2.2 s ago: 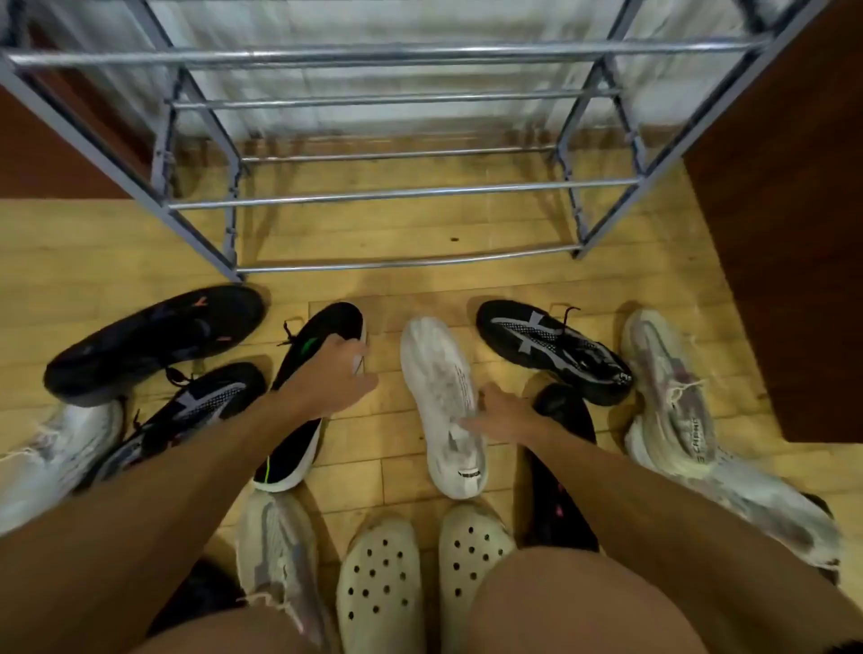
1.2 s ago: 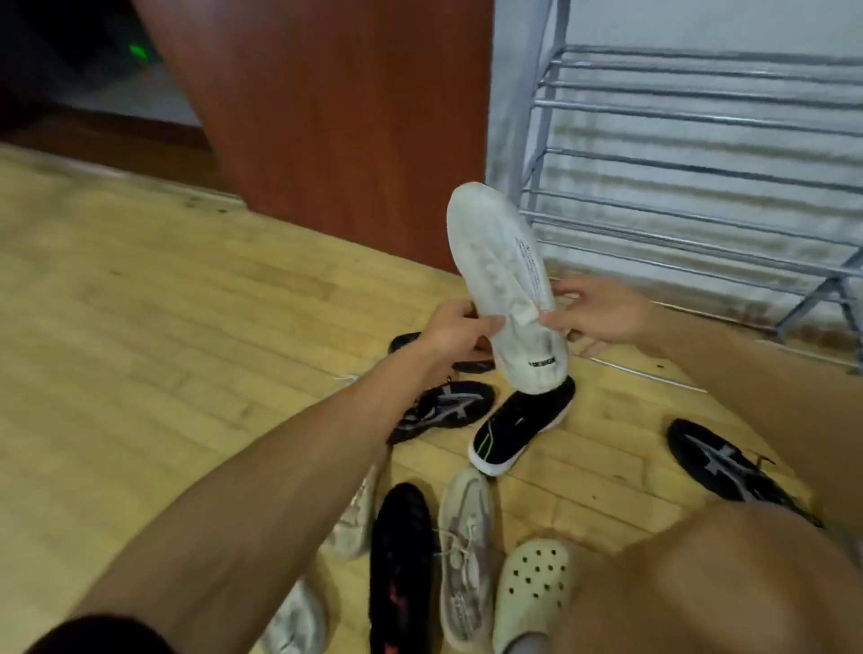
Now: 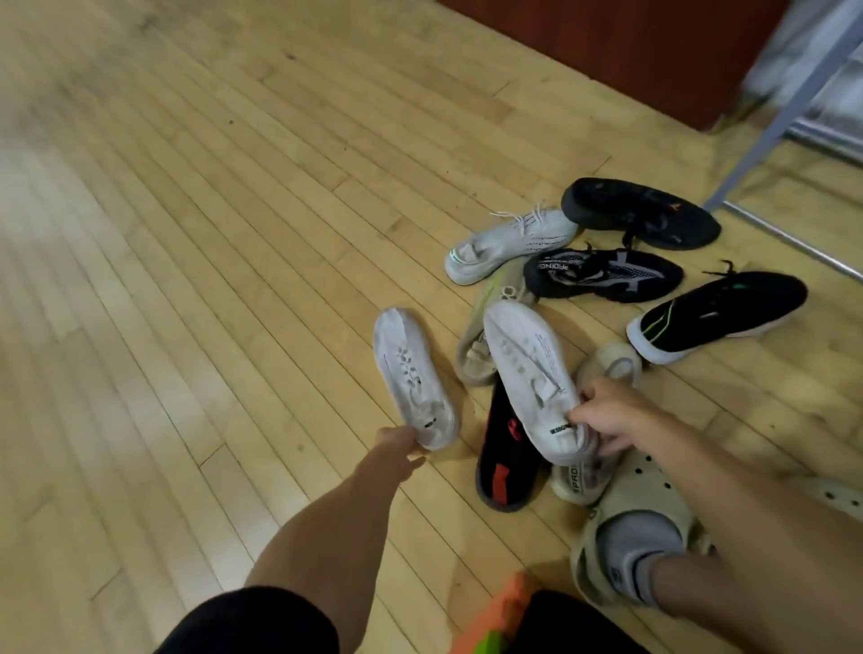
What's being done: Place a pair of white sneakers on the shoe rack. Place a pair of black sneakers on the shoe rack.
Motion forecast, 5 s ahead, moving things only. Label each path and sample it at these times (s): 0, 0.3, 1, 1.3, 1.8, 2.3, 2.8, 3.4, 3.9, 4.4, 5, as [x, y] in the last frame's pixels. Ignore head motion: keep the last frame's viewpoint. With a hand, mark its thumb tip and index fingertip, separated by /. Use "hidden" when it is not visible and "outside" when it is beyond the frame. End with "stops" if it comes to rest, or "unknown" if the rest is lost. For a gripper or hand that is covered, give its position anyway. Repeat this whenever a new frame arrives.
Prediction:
white sneaker: [539, 382] [545, 386] [660, 294] [793, 289] outside outside [857, 231] stops
white sneaker: [415, 378] [425, 379] [552, 247] [701, 256] [819, 199] [819, 184] [796, 195] stops
black sneaker with green stripes: [719, 314] [719, 314] [719, 314] [719, 314] [719, 314] [719, 314] [719, 314] [723, 313] [846, 319] outside outside
left hand: [422, 444]/[424, 439] [440, 427]/[437, 427] [518, 301]/[522, 310] [641, 279]/[640, 296] [770, 227]/[756, 231] [768, 197]/[763, 207] [753, 217]/[747, 215] [689, 321]/[660, 319] [752, 325]/[758, 319] outside outside
right hand: [571, 419]/[576, 412] [583, 430]/[590, 410] [701, 351]/[702, 345] [810, 337]/[808, 330] outside outside [861, 269]/outside [745, 359]/[746, 372] outside outside outside

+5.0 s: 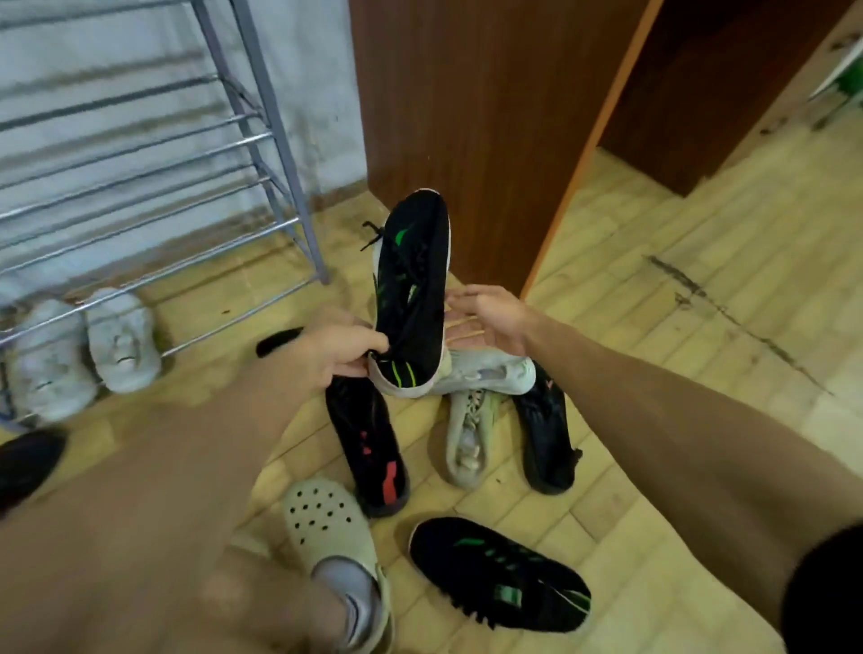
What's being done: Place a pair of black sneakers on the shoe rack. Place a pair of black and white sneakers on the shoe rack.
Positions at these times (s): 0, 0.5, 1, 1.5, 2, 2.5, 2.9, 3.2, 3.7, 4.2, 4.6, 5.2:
black sneaker with green stripes: [410, 293] [447, 423] [436, 386] [328, 375] [247, 346] [221, 276] stops
black sneaker with green stripes: [502, 576] [495, 574] [495, 574] [465, 429] [322, 329] [270, 265] [270, 259] stops
black and white patterned sneaker: [280, 342] [280, 342] [280, 342] [280, 342] [280, 342] [280, 342] [280, 342] [280, 342] [318, 348] [265, 322] outside outside
left hand: [386, 349]/[385, 339] [409, 462]/[416, 450] [409, 446]/[414, 432] [317, 439]/[320, 419] [243, 390]/[244, 385] [222, 306]/[220, 306] [225, 301]/[225, 304] [237, 321]/[240, 321] [277, 391]/[278, 392] [196, 359]/[202, 359] outside outside
right hand: [449, 307]/[439, 304] [536, 589]/[534, 553] [552, 525]/[532, 509] [533, 415]/[505, 394] [371, 352]/[363, 341] [300, 276]/[302, 267] [303, 271]/[293, 263] [335, 318]/[339, 316] [356, 342]/[355, 333] [320, 312]/[310, 310] [19, 226]/[20, 198] outside

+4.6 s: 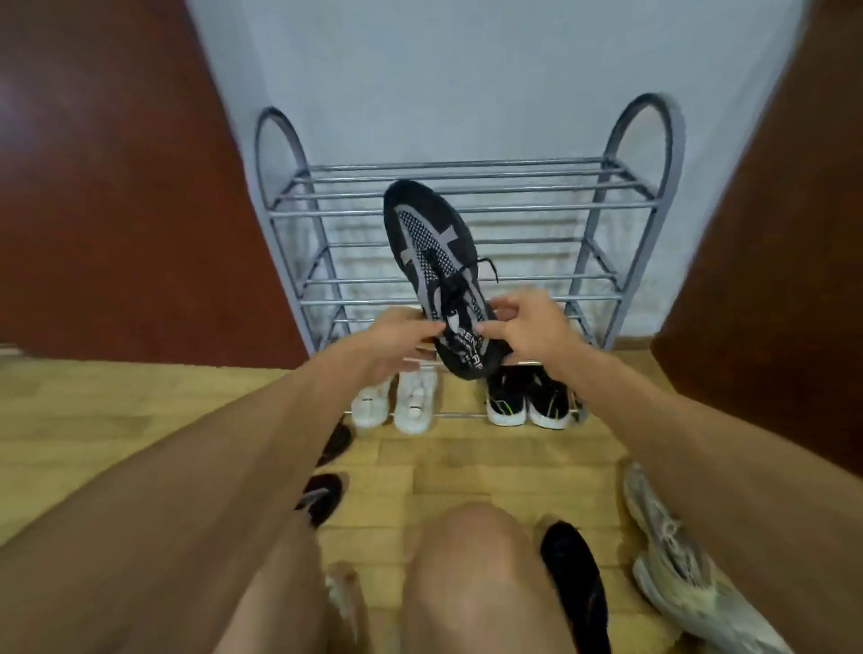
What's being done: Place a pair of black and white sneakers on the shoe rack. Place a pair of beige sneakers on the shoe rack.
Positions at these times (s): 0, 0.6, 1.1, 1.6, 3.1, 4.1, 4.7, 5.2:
black and white patterned sneaker: [442, 279] [276, 337] [309, 450] [354, 455] [415, 329] stops
black and white patterned sneaker: [318, 499] [318, 499] [318, 499] [296, 545] [368, 341] [371, 332] stops
beige sneaker: [345, 604] [345, 604] [345, 604] [345, 604] [345, 604] [345, 604] [345, 604] outside
left hand: [448, 328]/[445, 330] [264, 379]/[267, 379] [217, 543]/[210, 524] [274, 576]/[245, 568] [354, 351]/[355, 354] [326, 351]/[326, 357] [295, 593]/[288, 591] [324, 583]/[323, 579]
right hand: [475, 332]/[477, 312] [305, 399]/[312, 367] [349, 473]/[348, 444] [388, 471]/[382, 449] [422, 355]/[425, 351] [405, 375]/[406, 355] [336, 539]/[330, 518] [362, 568]/[365, 542]

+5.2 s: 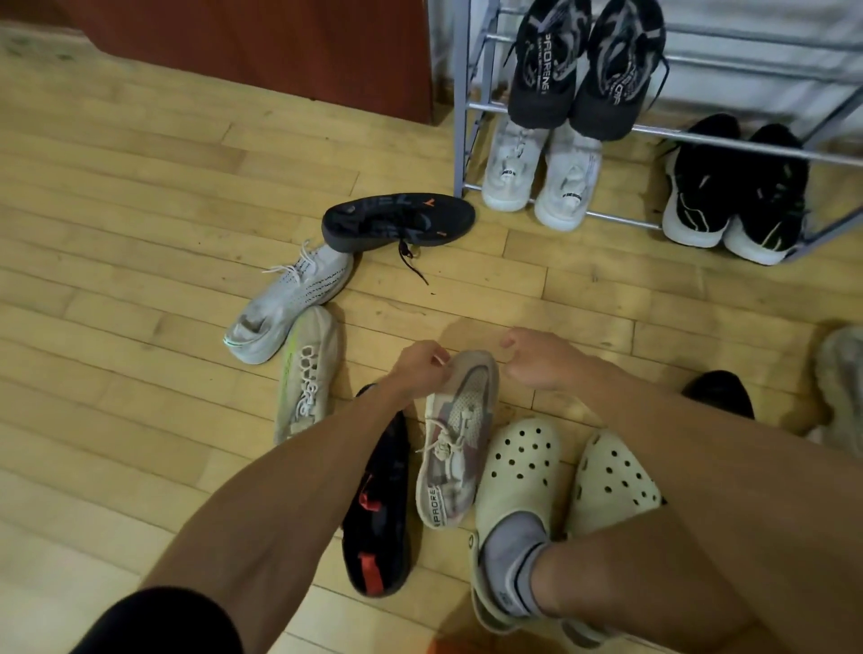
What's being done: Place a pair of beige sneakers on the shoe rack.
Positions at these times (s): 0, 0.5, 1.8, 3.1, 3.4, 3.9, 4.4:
beige sneaker: [456, 438] [523, 229] outside [818, 324] outside [847, 138] [842, 76]
beige sneaker: [843, 384] [843, 384] [843, 384] outside outside outside outside
left hand: [451, 365]/[446, 359] [539, 134]/[509, 102] outside [788, 366]/[782, 372] [829, 298]/[805, 291] [818, 175]/[807, 182] [834, 86]/[799, 114]
right hand: [505, 364]/[502, 338] [599, 160]/[593, 142] outside outside outside outside outside

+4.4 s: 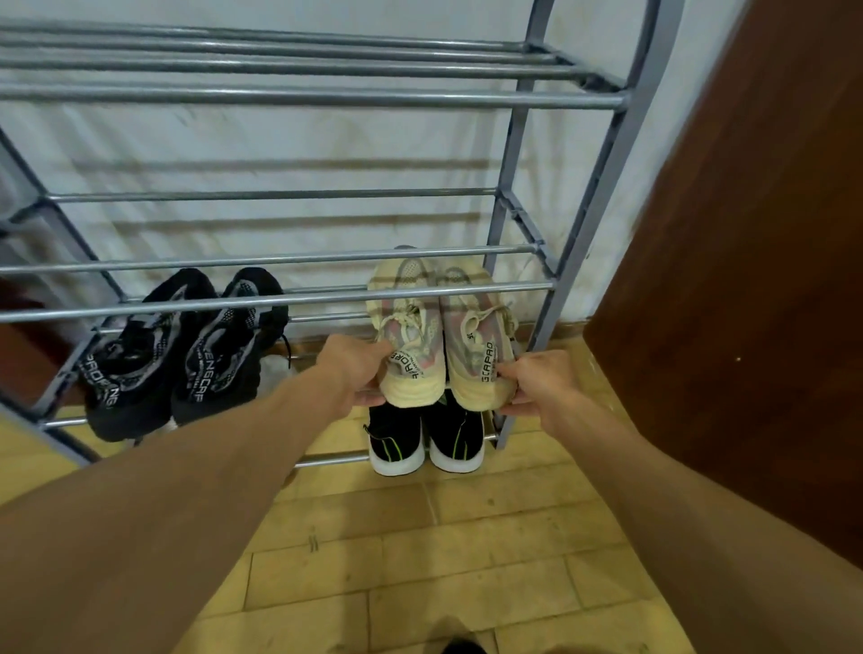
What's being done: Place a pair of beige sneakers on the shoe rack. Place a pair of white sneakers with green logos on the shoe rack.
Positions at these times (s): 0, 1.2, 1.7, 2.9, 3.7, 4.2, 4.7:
beige sneaker: [407, 330] [397, 347] stops
white sneaker with green logo: outside outside outside [455, 289] outside outside [8, 643]
left hand: [400, 342]/[395, 361] outside outside [423, 354]/[393, 343] outside outside outside
right hand: [494, 367]/[499, 371] outside outside [561, 474]/[591, 382] outside outside outside

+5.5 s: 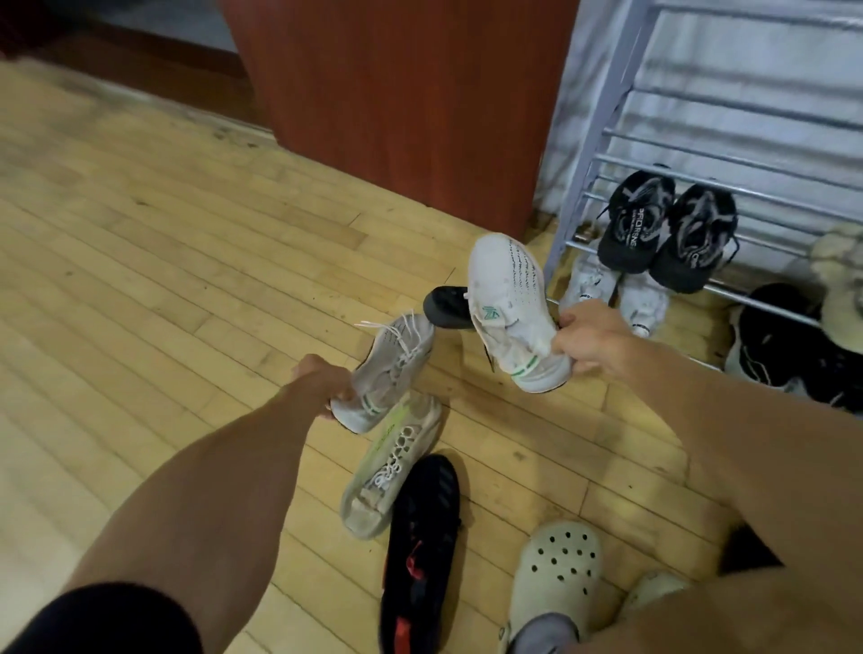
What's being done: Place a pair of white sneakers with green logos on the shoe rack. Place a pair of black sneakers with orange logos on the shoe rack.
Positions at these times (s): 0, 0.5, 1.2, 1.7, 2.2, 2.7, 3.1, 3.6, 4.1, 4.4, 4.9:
white sneaker with green logo: [516, 313] [501, 316] [778, 210] [825, 122] [785, 140] stops
white sneaker with green logo: [383, 372] [354, 381] [657, 206] [725, 98] [707, 122] [691, 129] stops
black sneaker with orange logo: [452, 307] [452, 307] [452, 307] [452, 307] [452, 307] [452, 307] [452, 307] [494, 342] [527, 345] [610, 315] outside
left hand: [345, 398]/[341, 397] [302, 397]/[304, 396] [582, 267]/[582, 263] [690, 144]/[669, 141] [690, 138]/[668, 147] [641, 139]/[634, 152] [513, 284]/[515, 294] [446, 350]/[432, 347] [512, 374]/[499, 383] [584, 342]/[578, 349] [811, 393]/[802, 402]
right hand: [557, 350]/[554, 344] [552, 354]/[545, 339] [829, 287]/[820, 265] [845, 170]/[862, 154] [818, 162]/[805, 176] [712, 181]/[700, 180] [577, 298]/[571, 305] [569, 346]/[556, 347] [605, 341]/[598, 349] [726, 338]/[718, 352] outside

